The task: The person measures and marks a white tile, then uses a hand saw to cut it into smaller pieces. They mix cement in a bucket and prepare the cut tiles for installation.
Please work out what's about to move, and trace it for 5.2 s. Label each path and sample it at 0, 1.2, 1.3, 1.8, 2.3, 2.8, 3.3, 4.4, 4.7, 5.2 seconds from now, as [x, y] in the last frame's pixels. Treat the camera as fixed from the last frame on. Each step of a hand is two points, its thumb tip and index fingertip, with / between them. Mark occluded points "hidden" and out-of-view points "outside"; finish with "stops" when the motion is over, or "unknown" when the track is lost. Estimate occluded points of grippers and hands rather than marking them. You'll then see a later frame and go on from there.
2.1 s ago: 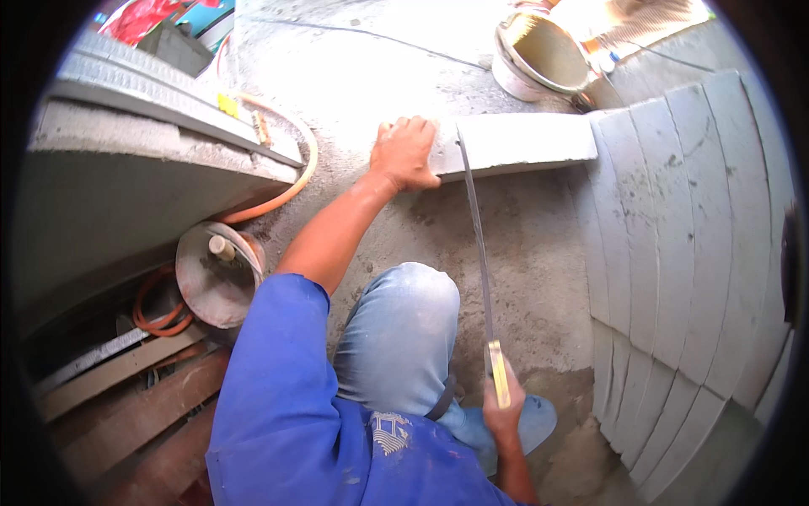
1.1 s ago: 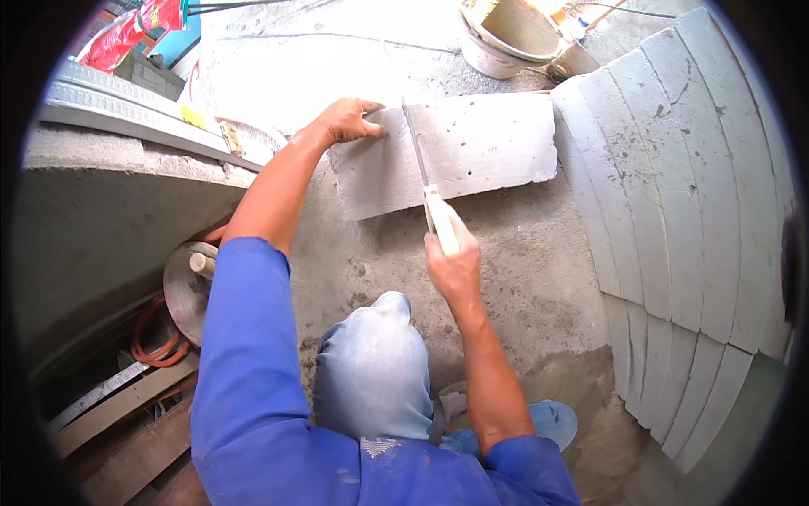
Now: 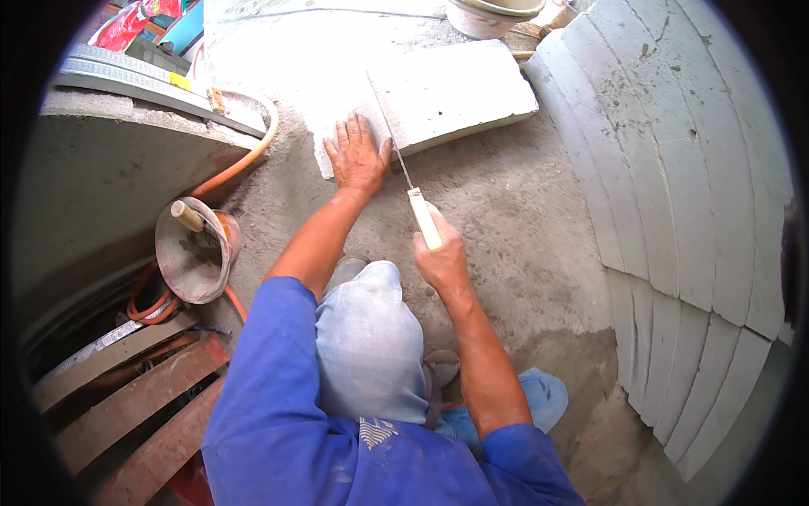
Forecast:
hand saw with pale yellow handle: [404, 171] [431, 226] [416, 194] [418, 205] [402, 156] [414, 180] [403, 168] [409, 186] [405, 183] [410, 204]
left hand: [387, 141]/[359, 117] [388, 148]/[365, 120] [387, 149]/[364, 121] [388, 140]/[366, 114] [388, 133]/[365, 108] [387, 140]/[365, 114] [379, 140]/[359, 114] [380, 145]/[361, 118] [379, 144]/[359, 117] [367, 144]/[351, 128]
right hand: [423, 232]/[426, 201] [456, 315]/[461, 285] [441, 274]/[445, 242] [448, 296]/[453, 268] [432, 235]/[434, 204] [437, 260]/[441, 230] [425, 246]/[431, 217] [429, 264]/[436, 235] [425, 261]/[434, 232] [444, 320]/[453, 288]

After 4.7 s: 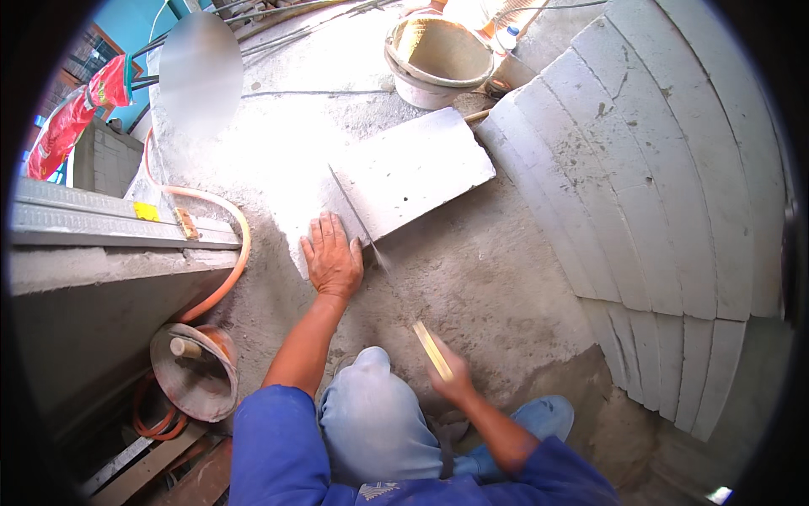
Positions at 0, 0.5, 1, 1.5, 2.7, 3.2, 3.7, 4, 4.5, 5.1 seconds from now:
hand saw with pale yellow handle: [389, 278] [413, 305] outside [697, 481] hidden hidden hidden hidden hidden hidden
large white concrete block: [389, 181] [385, 176] [376, 191] stops
left hand: [356, 241]/[332, 216] [344, 242]/[324, 224] [295, 436]/[284, 412] [285, 412]/[274, 402] outside unknown
right hand: [423, 347]/[426, 319] [452, 394]/[454, 366] outside [710, 477]/[709, 473] [717, 305]/[697, 289] unknown

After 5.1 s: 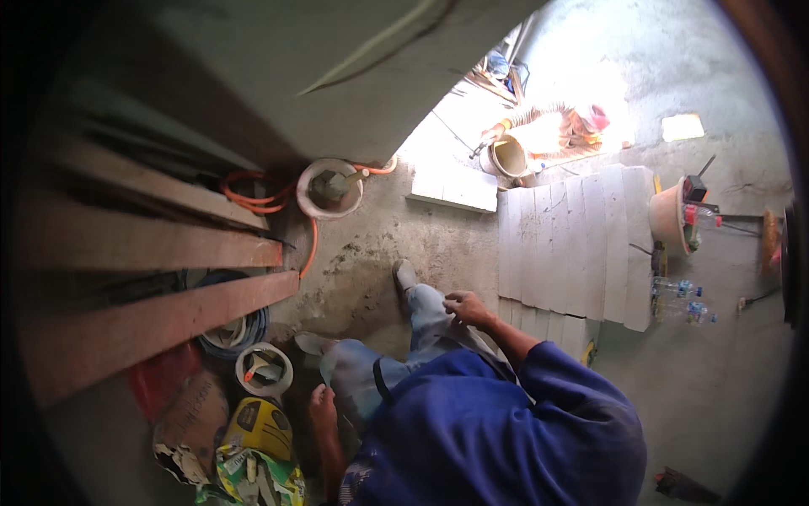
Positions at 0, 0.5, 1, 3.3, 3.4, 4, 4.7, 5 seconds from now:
large white concrete block: [453, 187] [453, 187] [453, 187] [456, 205] [457, 204] stops
claw hammer: hidden [473, 169] [473, 169] [461, 185] [463, 184] [485, 194] [512, 182] [535, 182]
left hand: [331, 388]/[326, 385] [412, 340]/[398, 336] [433, 364]/[423, 365] [412, 185]/[414, 190] [410, 182]/[416, 191] [442, 194]/[422, 190] stops
right hand: [449, 302]/[450, 299] [495, 233]/[496, 235] [486, 204]/[488, 202] [453, 192]/[451, 202] [456, 193]/[453, 202] [473, 212]/[468, 217] [498, 207]/[493, 213] [515, 210]/[511, 210]

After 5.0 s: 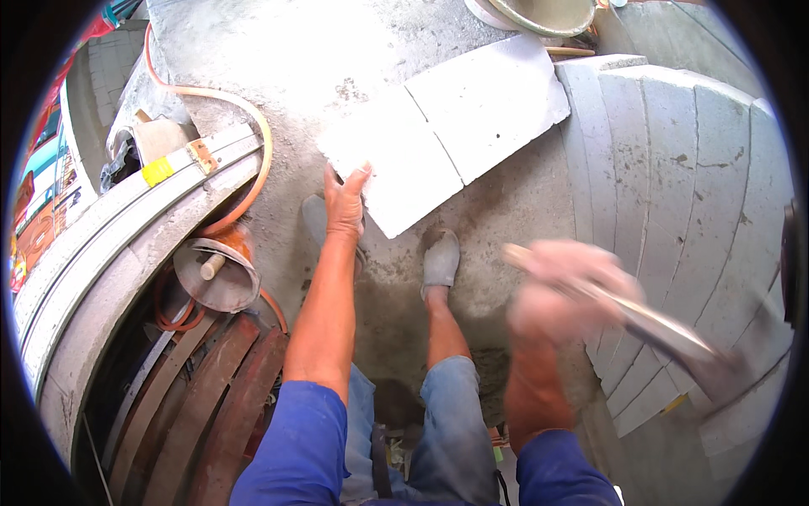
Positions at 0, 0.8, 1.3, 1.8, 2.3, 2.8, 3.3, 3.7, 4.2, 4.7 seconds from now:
large white concrete block: [442, 132] [489, 108] stops
small white concrete block piece: hidden [367, 206] [391, 18] [380, 24] [380, 24] hidden hidden hidden hidden hidden
claw hammer: [651, 326] [503, 250] [510, 261] [531, 240] [509, 225] stops
orange mortar bucket: [219, 271] [219, 271] [219, 271] [219, 271] [226, 264] [325, 306] [351, 295] [352, 301] [371, 308] [408, 308]
trowel with wooden handle: [214, 264] [214, 264] [214, 264] [214, 264] [214, 264] [369, 299] [400, 295] [397, 298] [400, 315] [424, 305]
left hand: [370, 165]/[347, 158] [313, 202]/[345, 191] [327, 47]/[375, 29] [319, 204]/[339, 219] [255, 289]/[254, 282] [324, 345]/[308, 327] [352, 333]/[337, 311] [351, 335]/[335, 310] [359, 341]/[345, 311] [382, 349]/[363, 313]
right hand: [561, 261]/[549, 244] [500, 249]/[493, 265] [508, 259]/[502, 273] [521, 254]/[528, 252] [503, 254]/[512, 246] [382, 310]/[386, 294] [421, 331]/[418, 317] [425, 336]/[418, 323] [419, 349]/[408, 328] [451, 356]/[441, 338]

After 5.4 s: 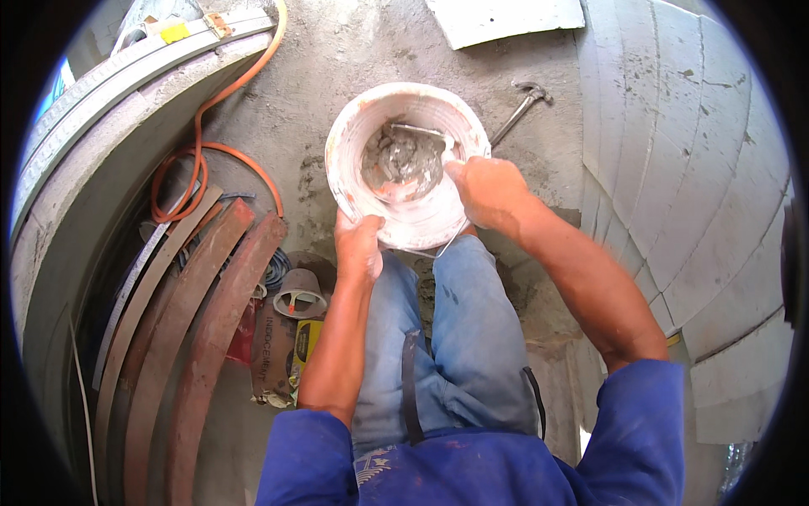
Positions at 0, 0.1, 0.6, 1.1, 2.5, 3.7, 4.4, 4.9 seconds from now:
orange mortar bucket: [408, 166] [406, 183] [416, 208] [435, 215] outside outside outside outside
trowel with wooden handle: [445, 145] [443, 169] [438, 221] [465, 205] [465, 317] [455, 342] [394, 346] [365, 307]
left hand: [384, 219]/[367, 188] [384, 234]/[369, 203] [387, 252]/[371, 225] [398, 246]/[388, 218] [334, 297]/[349, 252] [314, 365]/[351, 327] [295, 335]/[313, 285] [303, 308]/[301, 257]
right hand: [472, 193]/[463, 177] [471, 212]/[461, 198] [468, 261]/[459, 251] [481, 245]/[473, 228] [432, 367]/[460, 334] [428, 399]/[441, 372] [405, 416]/[402, 394] [359, 410]/[378, 374]

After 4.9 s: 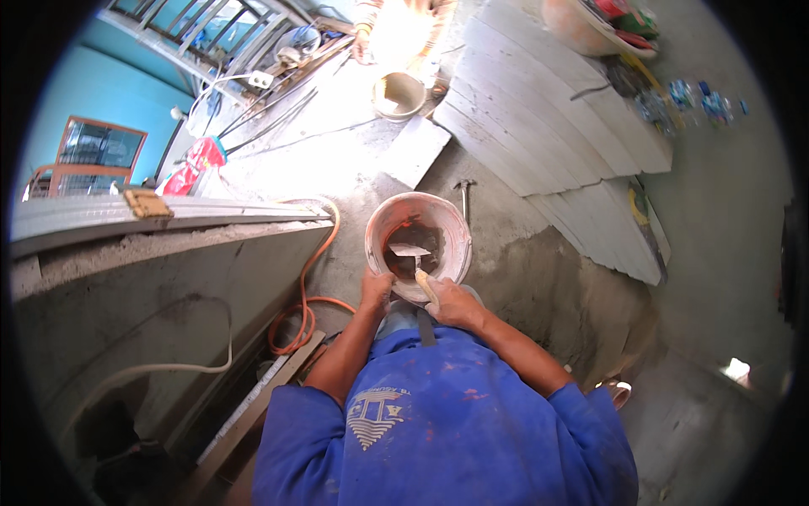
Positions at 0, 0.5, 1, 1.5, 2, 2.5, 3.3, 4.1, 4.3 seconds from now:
orange mortar bucket: [417, 245] [391, 234] [355, 155] [338, 104] [380, 13] stops
trowel with wooden handle: [418, 267] outside stops
left hand: [393, 278]/[387, 261] [381, 270]/[370, 257] [349, 183]/[335, 185] [341, 121]/[333, 124] [394, 188]/[387, 184] [383, 201]/[377, 195] [380, 191]/[374, 191] [401, 194]/[396, 194] [392, 192]/[386, 193]
right hand: [433, 305]/[432, 278] [472, 285]/[478, 268] [540, 327]/[539, 328] [498, 324]/[501, 322] [486, 314]/[489, 313] [493, 262]/[496, 261] [509, 26]/[528, 6] stops

